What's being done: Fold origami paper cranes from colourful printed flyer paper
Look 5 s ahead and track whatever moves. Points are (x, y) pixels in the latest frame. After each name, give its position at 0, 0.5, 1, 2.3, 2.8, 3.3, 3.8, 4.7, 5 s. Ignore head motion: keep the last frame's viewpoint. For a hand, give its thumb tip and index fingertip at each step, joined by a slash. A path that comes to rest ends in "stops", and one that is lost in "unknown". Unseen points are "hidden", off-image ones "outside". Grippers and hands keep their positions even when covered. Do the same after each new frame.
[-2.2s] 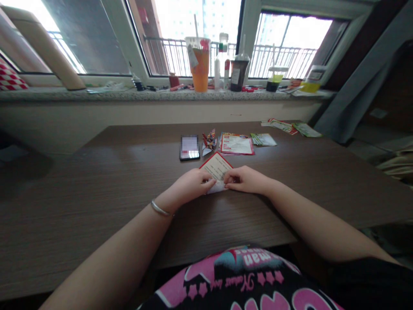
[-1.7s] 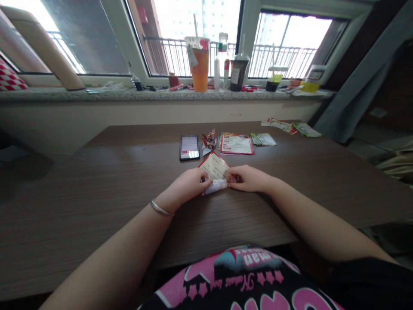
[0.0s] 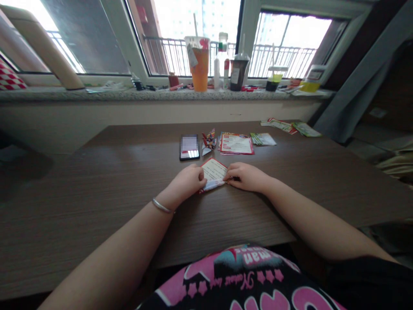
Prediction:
left hand: (205, 180)/(201, 183) (211, 181)/(213, 180) (209, 182)/(212, 181) (216, 188)/(216, 180) (220, 190)/(222, 176) (219, 191)/(224, 177) stops
right hand: (229, 183)/(224, 183) (230, 177)/(226, 177) (229, 177)/(227, 178) (231, 177)/(227, 176) (232, 177)/(229, 177) (232, 177)/(229, 178) (230, 179)/(228, 181) (235, 178)/(231, 181) (239, 177)/(237, 179)

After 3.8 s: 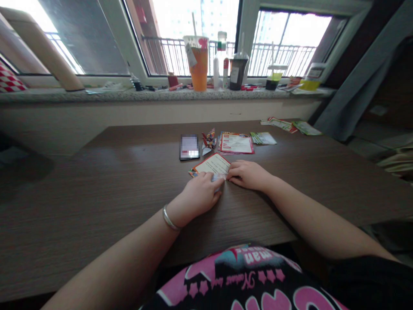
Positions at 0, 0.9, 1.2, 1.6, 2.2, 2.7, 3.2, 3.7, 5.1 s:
left hand: (220, 191)/(224, 179) (220, 190)/(223, 180) (219, 190)/(223, 180) (219, 190)/(223, 180) (219, 190)/(223, 180) (220, 189)/(224, 180) (223, 187)/(227, 179) (218, 189)/(223, 181) (202, 187)/(209, 189)
right hand: (231, 180)/(228, 181) (235, 178)/(232, 181) (239, 177)/(237, 179) (245, 176)/(243, 178) (244, 168)/(243, 170) (234, 178)/(231, 181) stops

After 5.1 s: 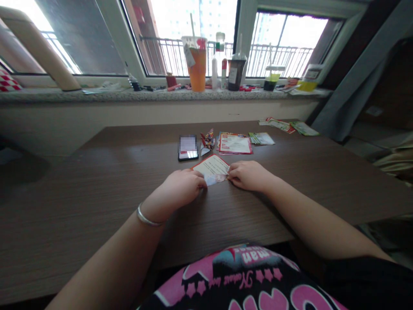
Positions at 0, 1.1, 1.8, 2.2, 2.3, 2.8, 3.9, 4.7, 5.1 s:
printed flyer paper being folded: (212, 171) (212, 172) (216, 170) (219, 177) (219, 178) (218, 182) (217, 172) (219, 171) (221, 172)
left hand: (199, 187)/(207, 190) (199, 181)/(197, 184) (208, 186)/(208, 181) (209, 184)/(208, 182) (209, 184)/(208, 183) (208, 182)/(208, 183) (214, 187)/(213, 180) (213, 185)/(215, 181) (213, 194)/(217, 176)
right hand: (232, 180)/(231, 181) (233, 180)/(231, 182) (233, 168)/(227, 167) (231, 168)/(226, 168) (231, 168)/(225, 168) (230, 170)/(225, 171) (227, 177)/(222, 177) (226, 182)/(225, 183) (225, 183)/(230, 185)

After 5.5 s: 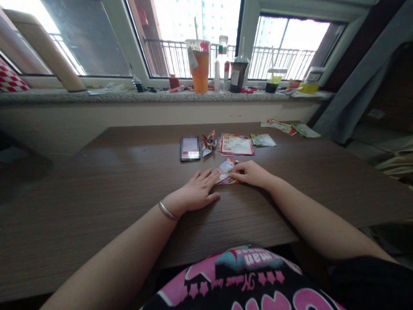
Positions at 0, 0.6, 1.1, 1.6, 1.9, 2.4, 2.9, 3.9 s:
left hand: (220, 195)/(221, 174) (223, 198)/(224, 176) (224, 200)/(228, 179) (220, 195)/(230, 184) (220, 196)/(231, 185) (220, 196)/(230, 184) (221, 194)/(229, 190) (221, 194)/(226, 190)
right hand: (230, 176)/(233, 180) (233, 171)/(238, 174) (236, 169)/(239, 171) (239, 169)/(242, 171) (239, 169)/(243, 170) (228, 179)/(229, 178) (230, 183)/(231, 182) (230, 181)/(232, 181)

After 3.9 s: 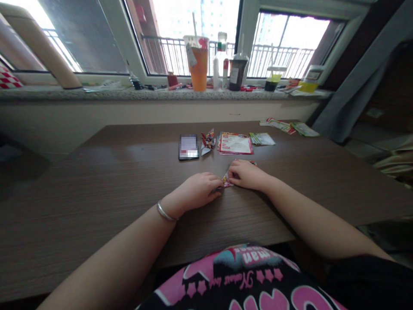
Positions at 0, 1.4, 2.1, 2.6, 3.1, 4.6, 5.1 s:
printed flyer paper being folded: (228, 177) (227, 177) (226, 177) (226, 177) (222, 172) stops
left hand: (220, 193)/(225, 189) (214, 188)/(217, 188) (209, 187)/(210, 191) (215, 185)/(221, 185) (222, 190)/(219, 193) (226, 193)/(225, 182) (225, 193)/(223, 179)
right hand: (228, 180)/(231, 179) (228, 178)/(231, 178) (228, 177)/(232, 178) (227, 180)/(229, 179) (225, 175)/(227, 168) (225, 179)/(224, 165) (223, 189)/(223, 161)

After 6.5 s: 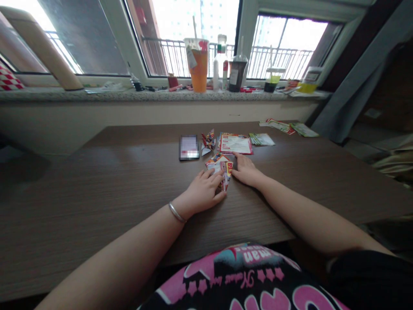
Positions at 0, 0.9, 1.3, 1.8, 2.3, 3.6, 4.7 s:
right hand: (230, 169)/(231, 153) (233, 163)/(233, 151) (235, 161)/(232, 154) (229, 167)/(232, 154) (226, 179)/(225, 158) (231, 167)/(231, 158) (226, 172)/(222, 164)

